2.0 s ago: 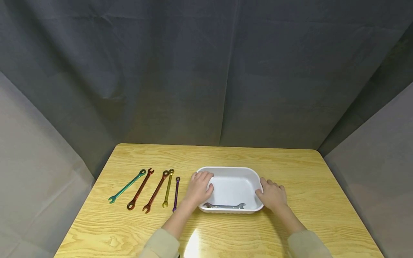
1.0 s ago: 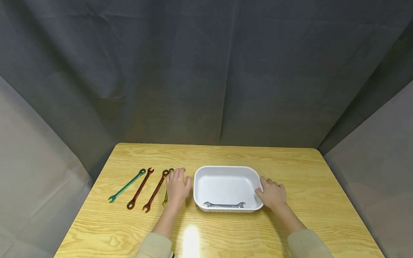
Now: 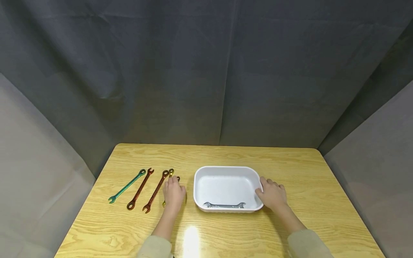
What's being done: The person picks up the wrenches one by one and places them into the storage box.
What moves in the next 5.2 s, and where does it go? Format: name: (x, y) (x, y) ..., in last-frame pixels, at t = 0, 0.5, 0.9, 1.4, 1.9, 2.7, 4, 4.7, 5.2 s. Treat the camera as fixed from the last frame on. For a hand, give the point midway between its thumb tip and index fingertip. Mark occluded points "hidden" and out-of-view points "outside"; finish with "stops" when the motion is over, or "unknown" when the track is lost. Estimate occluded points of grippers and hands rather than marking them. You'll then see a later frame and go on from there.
purple wrench: (176, 193) (176, 193) (176, 193) (176, 194) (176, 193) (177, 191) (180, 186) (185, 185) (192, 184)
left hand: (186, 180) (185, 183) (185, 183) (184, 183) (184, 183) (187, 181) (193, 175) (200, 173) (207, 174)

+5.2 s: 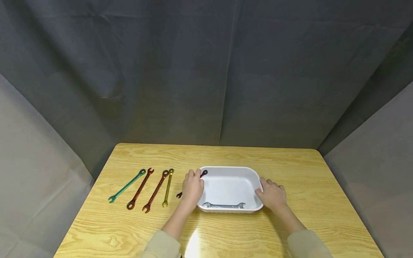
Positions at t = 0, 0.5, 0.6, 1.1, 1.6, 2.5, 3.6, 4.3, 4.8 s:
purple wrench: (192, 184) (199, 185) (201, 185) (209, 185) (215, 186) (219, 191) (219, 198) stops
left hand: (207, 174) (215, 175) (217, 176) (225, 179) (230, 181) (235, 188) (233, 199) (232, 201) (231, 201)

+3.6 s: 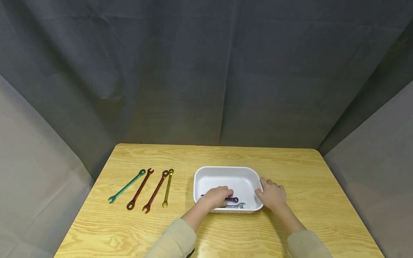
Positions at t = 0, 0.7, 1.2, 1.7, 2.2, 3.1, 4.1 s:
left hand: (234, 199) (232, 201) (231, 201) (230, 202) (229, 202) (231, 199) (227, 182)

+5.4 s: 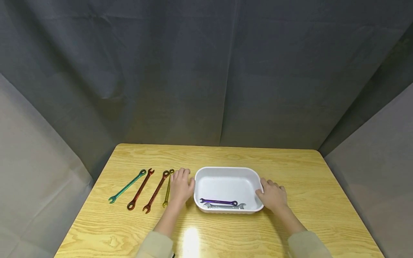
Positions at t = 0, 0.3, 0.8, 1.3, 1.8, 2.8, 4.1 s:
left hand: (198, 174) (191, 176) (183, 177) (178, 178) stops

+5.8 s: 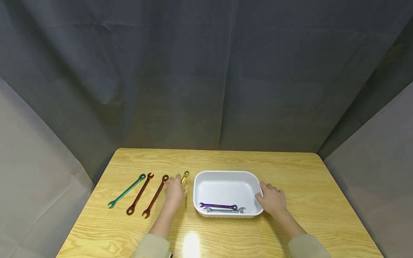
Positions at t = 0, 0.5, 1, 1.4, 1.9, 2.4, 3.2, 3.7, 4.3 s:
gold wrench: (176, 188) (183, 187) (190, 186) (196, 186) (203, 185) (209, 184) (217, 186) (219, 188) (221, 190)
left hand: (189, 180) (197, 180) (203, 180) (210, 180) (217, 181) (224, 182) (230, 183) (233, 184) (234, 187)

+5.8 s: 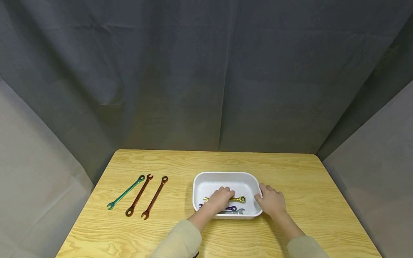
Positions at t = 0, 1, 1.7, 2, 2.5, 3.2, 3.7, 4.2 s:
left hand: (236, 198) (236, 202) (236, 202) (235, 200) (234, 196) (224, 188) (214, 182) (204, 178)

